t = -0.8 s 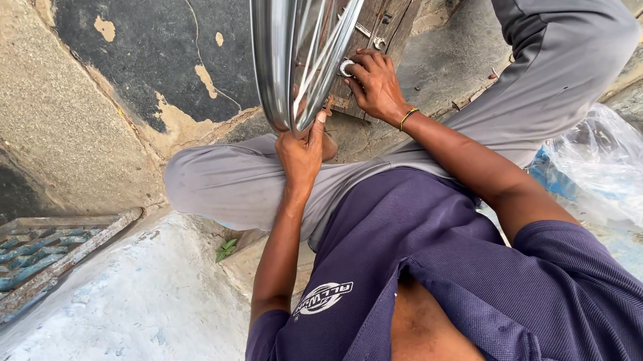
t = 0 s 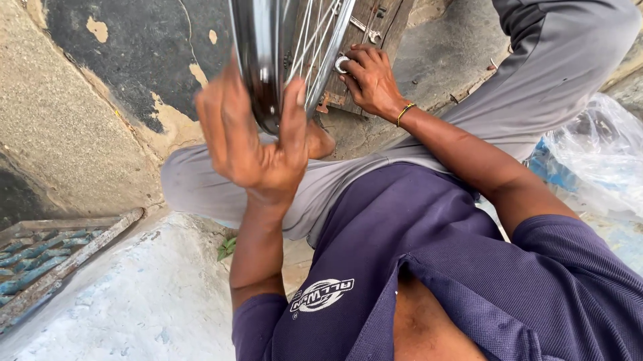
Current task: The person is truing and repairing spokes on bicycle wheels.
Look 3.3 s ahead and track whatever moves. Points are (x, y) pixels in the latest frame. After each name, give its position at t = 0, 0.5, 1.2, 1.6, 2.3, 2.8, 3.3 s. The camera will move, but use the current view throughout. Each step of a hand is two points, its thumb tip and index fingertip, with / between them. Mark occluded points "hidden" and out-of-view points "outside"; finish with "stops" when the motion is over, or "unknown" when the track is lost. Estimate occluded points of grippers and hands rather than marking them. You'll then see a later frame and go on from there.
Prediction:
silver spoked bicycle wheel: (289, 50) (284, 50) (293, 17) outside (284, 8) outside outside
small round metal spoke key: (342, 64) (340, 65) (320, 76) (295, 89) (302, 26) (266, 66) hidden
left hand: (301, 87)/(242, 65) (315, 115)/(303, 105) (290, 123)/(251, 97) (283, 126)/(235, 88) (204, 93)/(202, 77) (226, 79)/(227, 57) (218, 79)/(236, 107)
right hand: (343, 79)/(343, 66) (340, 77)/(341, 65) (289, 119)/(256, 78) (270, 93)/(260, 66) (308, 52)/(324, 16) (250, 92)/(260, 24) (238, 37)/(247, 51)

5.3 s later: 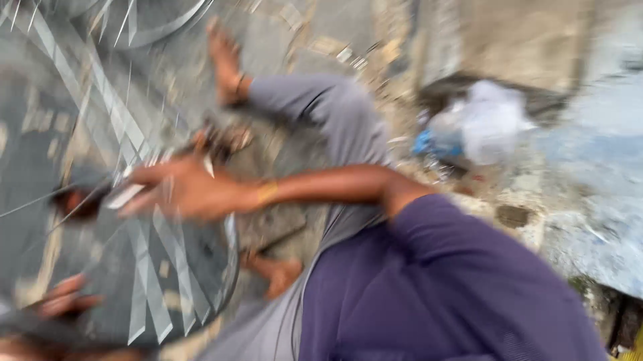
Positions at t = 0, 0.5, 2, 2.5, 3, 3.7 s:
small round metal spoke key: (125, 196) (328, 91) hidden hidden hidden hidden
right hand: (146, 208)/(127, 184) (323, 98)/(327, 98) (303, 84)/(310, 85) (323, 159)/(326, 169) (368, 99)/(369, 106) (261, 6)/outside

